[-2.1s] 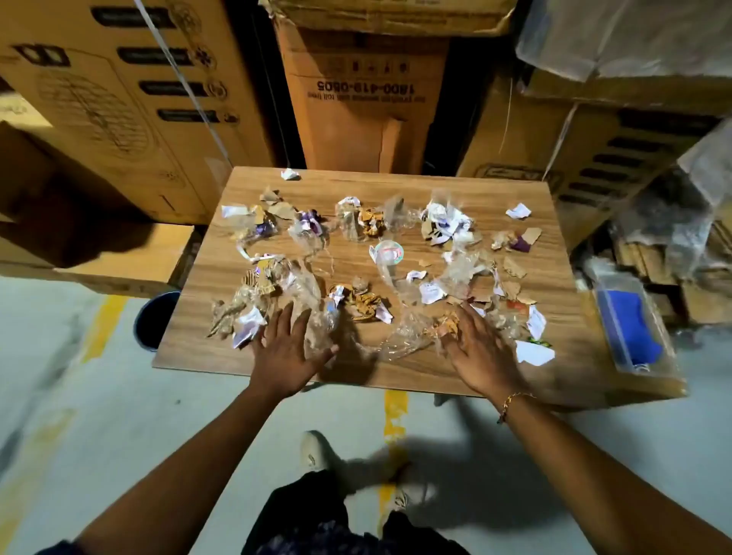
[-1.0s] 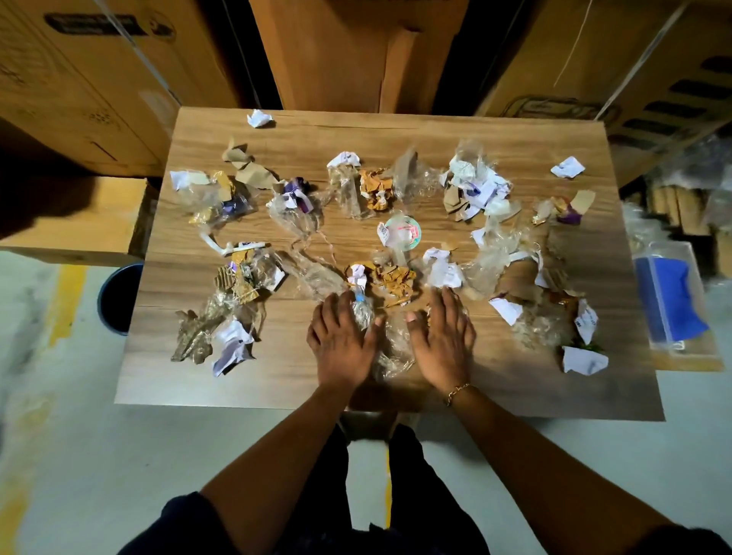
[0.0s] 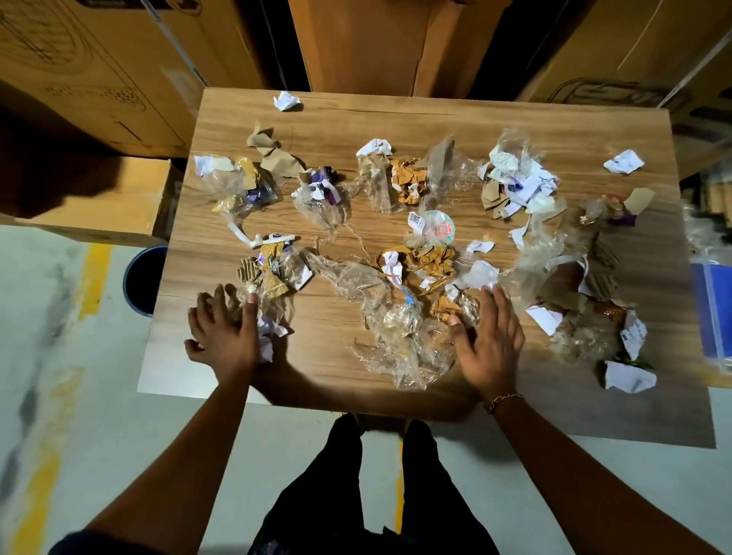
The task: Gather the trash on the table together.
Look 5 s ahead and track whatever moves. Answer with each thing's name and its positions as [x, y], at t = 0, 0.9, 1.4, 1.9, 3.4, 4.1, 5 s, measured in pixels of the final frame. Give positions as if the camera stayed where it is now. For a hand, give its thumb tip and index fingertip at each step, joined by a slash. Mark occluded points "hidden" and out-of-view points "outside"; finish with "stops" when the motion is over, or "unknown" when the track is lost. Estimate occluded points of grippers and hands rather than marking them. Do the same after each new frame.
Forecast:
heap of mixed paper and plastic scraps: [406, 309] [401, 290] [401, 277] [409, 270] [407, 265] [401, 263] [402, 262]
clear and gold wrappers with cardboard: [238, 183] [238, 183] [238, 183] [238, 183] [238, 183] [238, 183] [299, 203]
clump of plastic, cardboard and paper: [257, 303] [321, 281] [352, 275] [377, 275] hidden hidden hidden
clear and purple wrapper: [321, 197] [321, 197] [321, 197] [321, 197] [371, 250] stops
left hand: [250, 298]/[222, 291] [332, 285]/[303, 250] [380, 294]/[366, 263] [390, 297]/[390, 274] [385, 265]/[377, 250] [362, 262]/[359, 230] [320, 194]/[314, 177]
right hand: [455, 320]/[482, 293] [431, 322]/[457, 279] [399, 323]/[422, 277] [402, 325]/[410, 292] [392, 314]/[394, 266] [377, 309]/[375, 265] [367, 298]/[374, 257]

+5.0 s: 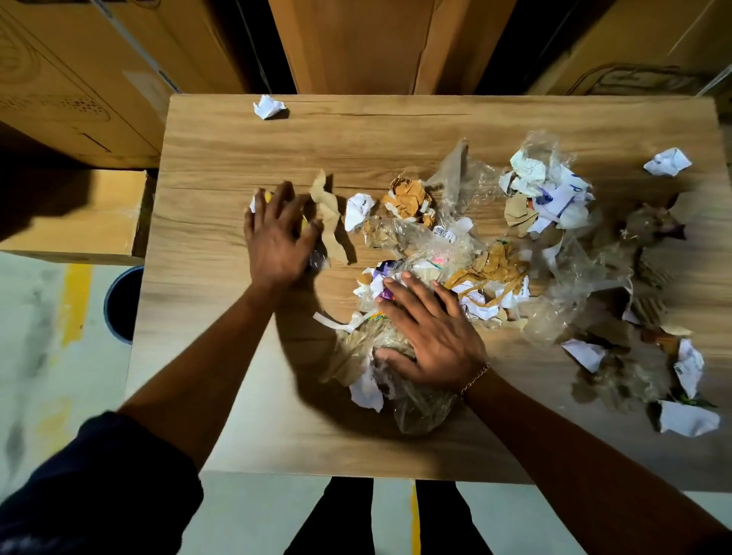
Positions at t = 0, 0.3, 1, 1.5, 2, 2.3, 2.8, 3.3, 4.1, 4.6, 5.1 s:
heap of mixed paper and plastic scraps: [417, 298] [422, 300] [425, 295] [421, 288] [418, 290] [426, 294] [434, 301] [437, 299] [431, 264] [430, 271] [433, 272]
clear and gold wrappers with cardboard: [292, 229] [340, 276] [368, 290] [339, 315] [339, 315] [356, 331] hidden hidden hidden hidden hidden
bunch of white paper and film: [547, 191] [547, 191] [547, 191] [547, 191] [547, 191] [547, 191] [547, 191] [547, 191] [496, 211] [487, 228] [486, 232]
left hand: [316, 220]/[306, 198] [357, 273]/[360, 258] [378, 284]/[382, 247] [298, 108]/[283, 92] [362, 215]/[364, 189] [372, 291]/[371, 262] [417, 310]/[387, 276] [416, 308]/[386, 277] [435, 301]/[382, 267] [423, 302]/[381, 270] [427, 294]/[375, 272]
right hand: [380, 344]/[383, 291] [384, 345]/[390, 284] [380, 341]/[388, 311] [379, 344]/[380, 297] [378, 343]/[390, 314] [382, 340]/[384, 301] [428, 294]/[418, 276] [553, 261]/[570, 239] [452, 278]/[460, 246] [432, 299]/[440, 262] [439, 291]/[427, 269]

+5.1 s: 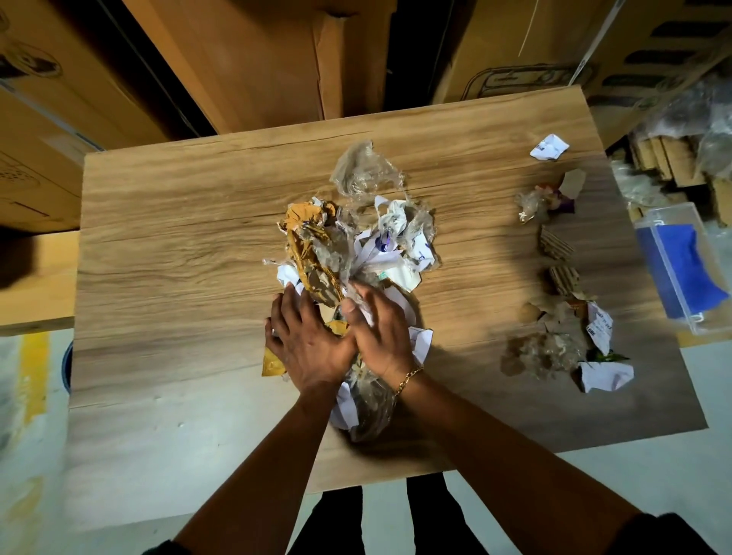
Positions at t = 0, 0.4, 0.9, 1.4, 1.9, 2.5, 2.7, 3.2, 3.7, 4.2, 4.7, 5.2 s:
heap of mixed paper and plastic scraps: [349, 280] [358, 280] [356, 290] [362, 293] [346, 290] [349, 284] [349, 286] [356, 287] [356, 290] [357, 286] [348, 289] [348, 287]
bunch of white paper and film: [396, 235] [406, 231] [399, 229] [399, 229] [387, 231] [395, 235] [395, 235] [395, 235] [395, 235] [394, 236] [376, 244] [380, 254]
crumpled film with paper slips: [568, 343] [568, 343] [562, 341] [434, 330] [400, 340] [401, 338] [400, 340] [405, 337] [405, 337] [405, 337] hidden hidden
purple-orange wrapper with cardboard bits: [549, 199] [549, 199] [549, 199] [549, 199] [549, 199] [549, 199] [549, 199] [549, 199] [528, 207] [429, 284] hidden hidden
left hand: [346, 302]/[302, 290] [356, 310]/[303, 291] [353, 322]/[300, 295] [353, 320]/[302, 291] [345, 309]/[305, 292] [356, 304]/[303, 290] [359, 308]/[303, 290] [355, 308]/[302, 292] [354, 307]/[299, 293] [358, 307]/[302, 291] [361, 310]/[303, 290] [363, 303]/[304, 290]
right hand: [344, 297]/[347, 278] [353, 313]/[373, 264] [549, 314]/[581, 279] [408, 300]/[423, 272] [360, 304]/[376, 273] [348, 336]/[370, 287] [348, 334]/[368, 287] [465, 253]/[459, 237] [515, 199]/[519, 184] [421, 261]/[421, 248] [366, 297]/[373, 282] [349, 328]/[372, 299]

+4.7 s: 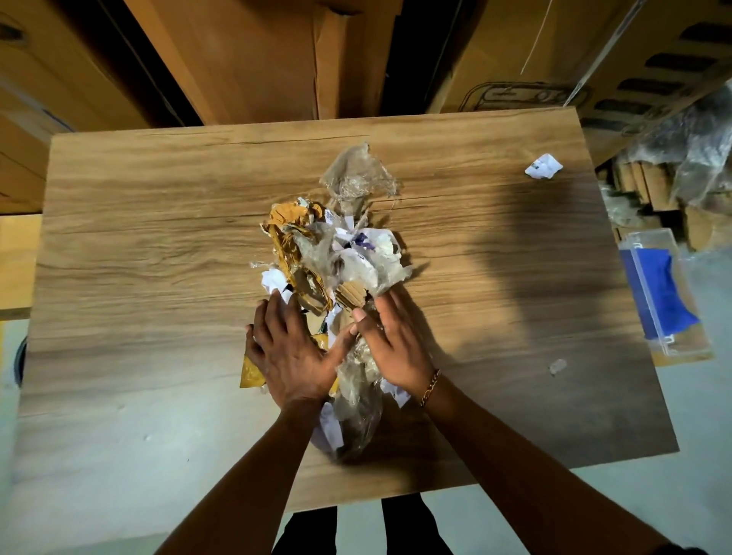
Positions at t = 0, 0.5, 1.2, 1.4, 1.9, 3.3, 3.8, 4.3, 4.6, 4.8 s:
heap of mixed paper and plastic scraps: [337, 300] [337, 298] [348, 302] [348, 302] [348, 301] [345, 304] [342, 310] [340, 322] stops
white paper scrap: [543, 167] [543, 167] [547, 156] [519, 161] [400, 237] hidden hidden hidden hidden hidden
bunch of white paper and film: [368, 254] [371, 265] [404, 256] [404, 256] [387, 257] [388, 270] [385, 287] hidden hidden hidden
purple-orange wrapper with cardboard bits: hidden hidden [405, 320] [405, 320] [405, 320] [405, 320] [405, 320] [409, 356] hidden hidden
left hand: [349, 323]/[289, 298] [352, 317]/[290, 298] [346, 318]/[282, 299] [347, 318]/[281, 297] [347, 319]/[282, 300] [350, 316]/[287, 297] [348, 318]/[290, 307] [341, 320]/[289, 309] [325, 323]/[284, 306] [326, 323]/[286, 301]
right hand: [356, 309]/[363, 293] [337, 342]/[361, 311] [504, 182]/[515, 174] [499, 156]/[513, 151] [391, 240]/[393, 210] [328, 152]/[331, 131] [321, 243]/[314, 206] [344, 304]/[349, 247] [333, 364]/[340, 295] [328, 368]/[335, 302]

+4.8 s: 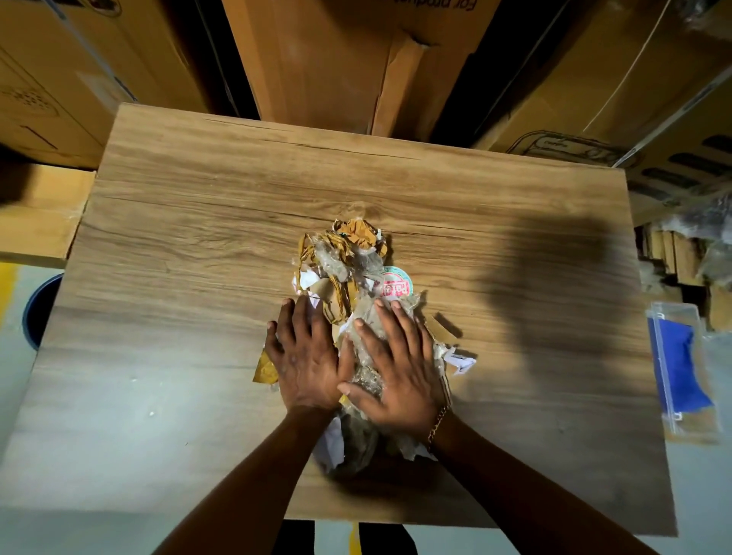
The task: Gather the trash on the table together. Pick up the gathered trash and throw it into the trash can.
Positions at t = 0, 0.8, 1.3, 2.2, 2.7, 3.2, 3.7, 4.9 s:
heap of mixed paper and plastic scraps: [357, 338] [355, 332] [355, 332] [357, 334] [361, 338] [363, 343] [366, 354] [355, 386]
handful of clear plastic and paper: hidden hidden hidden [387, 335] [422, 300] [444, 287] [482, 273] [397, 316]
left hand: [346, 334]/[310, 305] [352, 351]/[298, 293] [364, 420]/[311, 328] [359, 402]/[316, 335] [360, 404]/[315, 320] [365, 394]/[378, 334] [349, 346]/[370, 335] [396, 291]/[415, 285]
right hand: [341, 380]/[360, 316] [353, 378]/[359, 311] [344, 370]/[361, 309] [374, 351]/[374, 318] [428, 291]/[420, 259] [457, 285]/[452, 302] [511, 262]/[482, 261] [408, 319]/[412, 293]

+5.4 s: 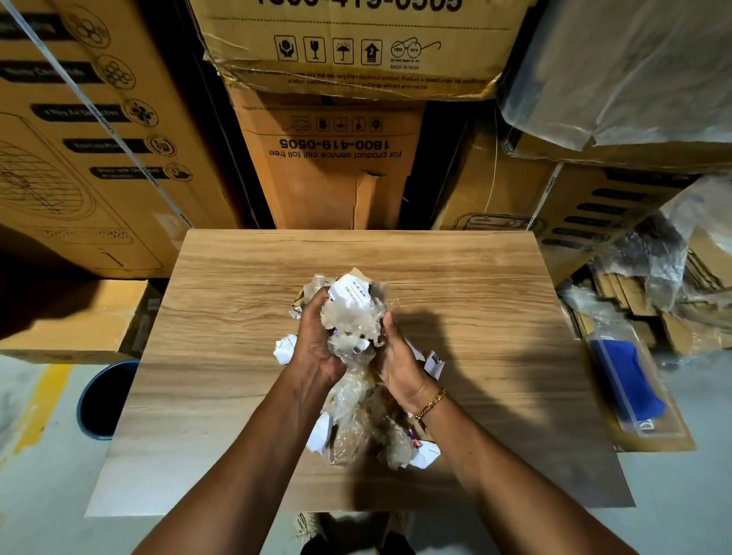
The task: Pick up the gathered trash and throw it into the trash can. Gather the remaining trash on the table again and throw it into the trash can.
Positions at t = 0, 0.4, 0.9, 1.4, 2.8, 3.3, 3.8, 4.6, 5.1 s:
handful of clear plastic and paper: [355, 315] [360, 319] [374, 317] [385, 316] outside outside [88, 382] [120, 394] [120, 394]
left hand: [338, 284]/[365, 288] [347, 292]/[374, 296] [367, 304]/[366, 301] [376, 301]/[381, 299] outside outside [62, 371]/[87, 374] [20, 372]/[42, 370] outside
right hand: [380, 312]/[353, 318] [387, 301]/[354, 313] [390, 293]/[360, 302] [401, 293]/[384, 297] unknown

